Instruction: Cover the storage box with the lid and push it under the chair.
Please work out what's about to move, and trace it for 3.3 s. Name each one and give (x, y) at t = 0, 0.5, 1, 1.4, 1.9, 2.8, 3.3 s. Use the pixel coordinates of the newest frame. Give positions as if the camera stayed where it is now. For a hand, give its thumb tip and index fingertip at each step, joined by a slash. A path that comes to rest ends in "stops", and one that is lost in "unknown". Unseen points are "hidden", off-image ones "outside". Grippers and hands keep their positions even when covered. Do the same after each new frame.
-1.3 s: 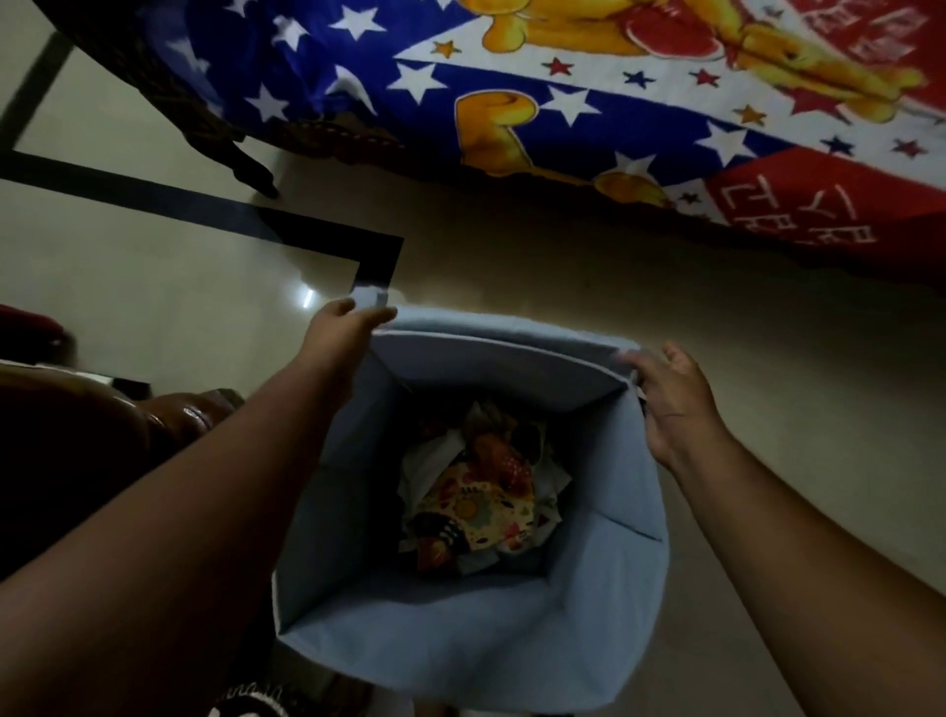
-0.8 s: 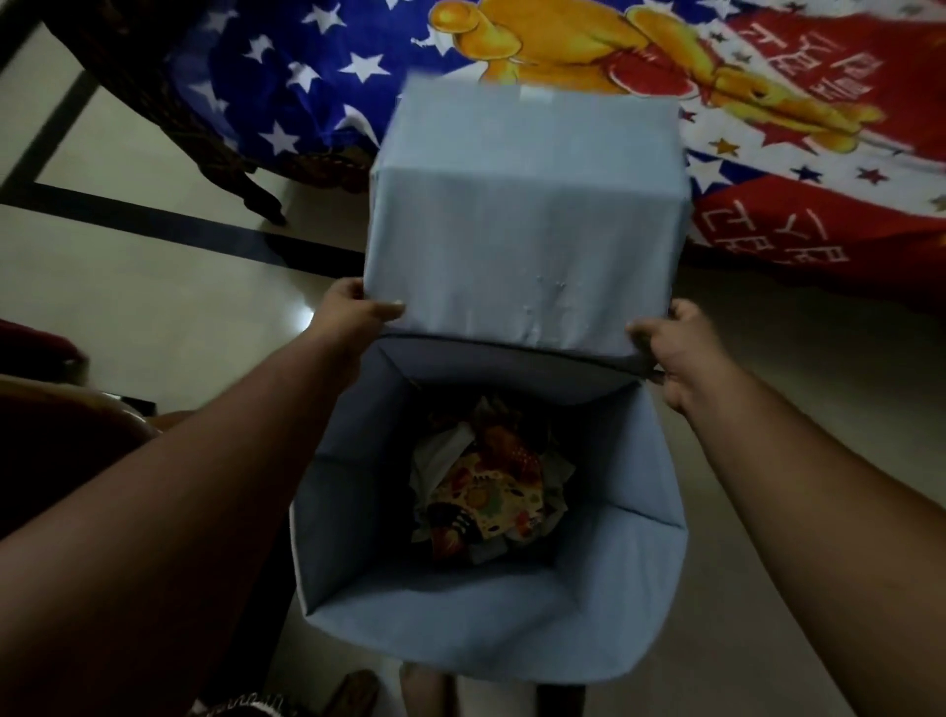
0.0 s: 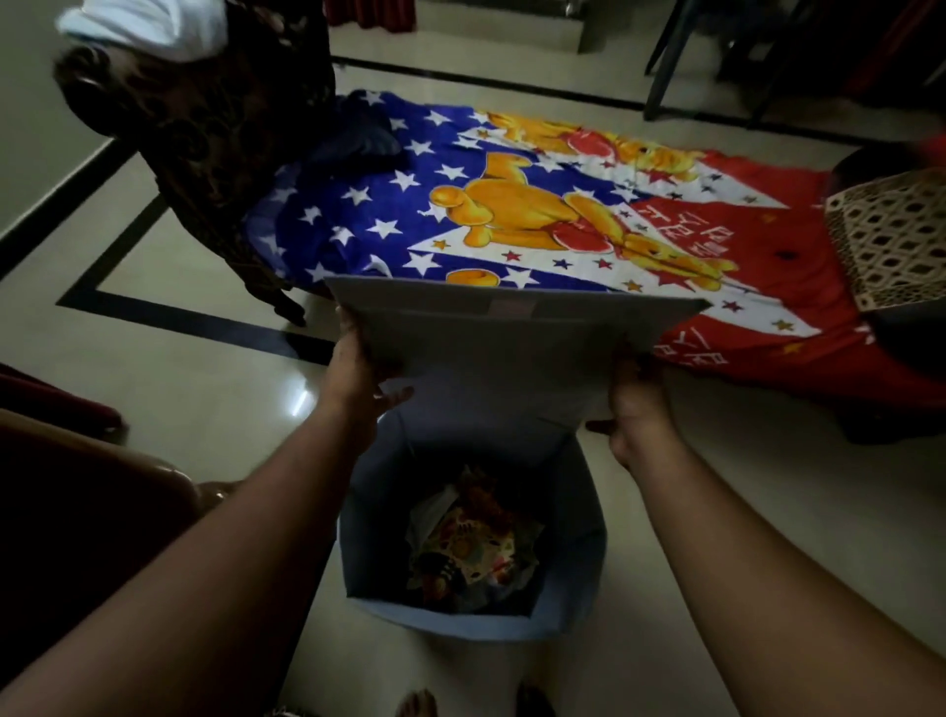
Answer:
light blue fabric storage box with flap lid: (476, 495) (474, 545) (472, 528) (476, 519) (448, 467) (177, 347) (163, 327)
left hand: (351, 303)/(388, 321) (344, 539)/(338, 523) (384, 643)/(349, 619) (388, 549)/(345, 559) (350, 531)/(346, 531) (177, 428)/(175, 435) (157, 388)/(150, 419)
right hand: (621, 332)/(626, 334) (628, 552)/(633, 527) (555, 670)/(591, 639) (563, 554)/(589, 560) (548, 488)/(551, 482) (244, 327)/(259, 298) (215, 323)/(227, 303)

